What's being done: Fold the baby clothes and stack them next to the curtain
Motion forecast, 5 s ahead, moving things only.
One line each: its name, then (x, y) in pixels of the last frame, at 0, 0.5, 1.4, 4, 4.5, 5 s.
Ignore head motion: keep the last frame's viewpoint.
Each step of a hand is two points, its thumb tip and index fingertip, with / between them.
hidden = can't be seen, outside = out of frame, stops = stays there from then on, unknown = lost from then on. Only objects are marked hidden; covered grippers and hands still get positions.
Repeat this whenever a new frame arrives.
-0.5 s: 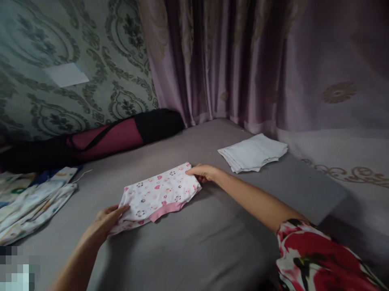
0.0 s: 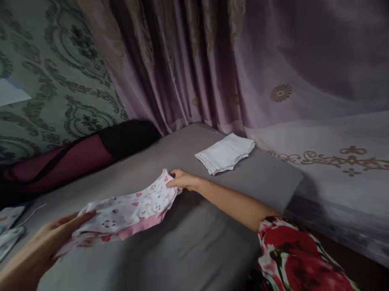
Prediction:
white and pink printed baby garment: (125, 214) (205, 154) (225, 150) hidden hidden hidden
right hand: (169, 187)/(165, 181) (231, 139)/(221, 131) (245, 133)/(238, 134) unknown

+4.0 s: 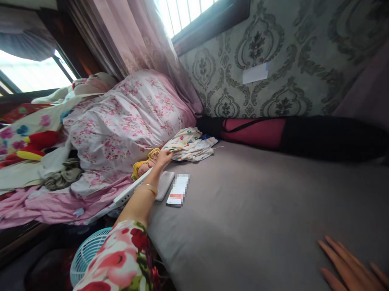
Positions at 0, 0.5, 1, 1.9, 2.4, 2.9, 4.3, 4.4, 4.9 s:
cream baby shirt with colorful letters: (181, 141) (181, 142) (186, 134) (388, 244) (357, 256) (365, 249) (332, 158) (334, 154) (363, 163)
left hand: (173, 155)/(175, 155) (168, 153)/(164, 153) (177, 116)/(179, 113) (307, 162)/(309, 157) outside/(373, 194) (309, 160)/(318, 189) (271, 83)/(266, 80) (271, 77)/(266, 75) (282, 87)/(268, 96)

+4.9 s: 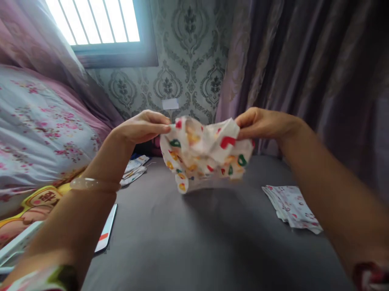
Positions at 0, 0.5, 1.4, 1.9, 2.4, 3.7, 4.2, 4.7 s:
cream baby shirt with colorful letters: (205, 154) (211, 156) (210, 157) (204, 144) (201, 190) (201, 213) (201, 209) (199, 206)
left hand: (172, 120)/(168, 124) (183, 127)/(180, 127) (182, 121)/(181, 124) (162, 117)/(162, 114) (149, 111)/(147, 111) unknown
right hand: (226, 125)/(226, 125) (223, 126)/(225, 127) (226, 117)/(227, 120) (242, 112)/(236, 111) (235, 116)/(231, 118) (210, 166)/(210, 171) (208, 165)/(208, 166) (220, 161)/(224, 171)

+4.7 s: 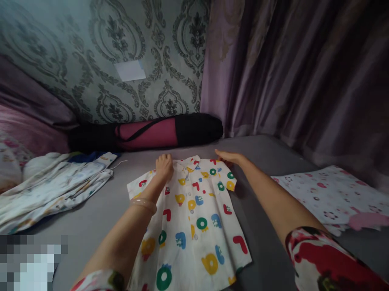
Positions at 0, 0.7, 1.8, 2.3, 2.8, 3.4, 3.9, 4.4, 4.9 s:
cream baby shirt with colorful letters: (190, 210) (195, 217) (193, 210) (188, 214) (189, 214) (188, 215) (187, 217) stops
left hand: (172, 162)/(173, 159) (208, 174)/(203, 163) (137, 250)/(135, 262) (135, 247)/(134, 232) (147, 237)/(147, 234) (133, 190)/(126, 198) (129, 180)/(130, 173) (153, 183)/(157, 176) (181, 247)/(179, 221)
right hand: (212, 151)/(217, 162) (227, 161)/(226, 161) (243, 231)/(254, 241) (243, 232)/(239, 221) (224, 217)/(220, 209) (182, 216)/(177, 205) (147, 213)/(156, 190) outside/(118, 258) (208, 214)/(204, 195)

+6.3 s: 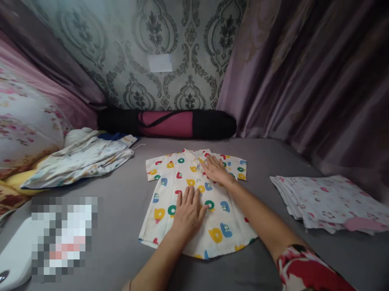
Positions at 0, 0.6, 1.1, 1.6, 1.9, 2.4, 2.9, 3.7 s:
left hand: (205, 206)/(199, 190) (205, 206)/(200, 191) (205, 206)/(200, 190) (206, 206)/(199, 190) (206, 206)/(199, 190) (207, 205)/(194, 189) (179, 194)/(171, 184) (211, 217)/(204, 196)
right hand: (203, 164)/(207, 159) (209, 151)/(208, 150) (198, 153)/(205, 149) (184, 159)/(186, 152) (179, 157)/(182, 150) (170, 163)/(173, 155) (175, 172)/(177, 163) (219, 228)/(215, 206)

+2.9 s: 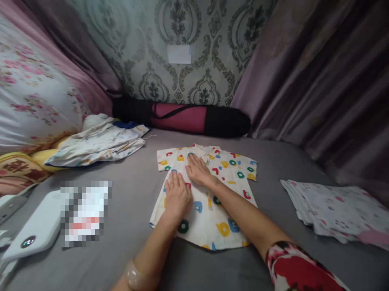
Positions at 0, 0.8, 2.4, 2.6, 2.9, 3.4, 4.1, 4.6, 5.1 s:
cream baby shirt with colorful letters: (205, 192) (205, 192) (215, 192) (208, 192) (205, 191) (200, 192) stops
left hand: (188, 187)/(181, 176) (219, 213)/(213, 192) unknown
right hand: (185, 165)/(186, 156) (227, 224)/(223, 202) (254, 229)/(246, 222) (250, 235)/(238, 230) (248, 239)/(236, 235) (245, 205)/(240, 188) (215, 175)/(217, 165) (214, 157)/(219, 151) (205, 157)/(206, 150)

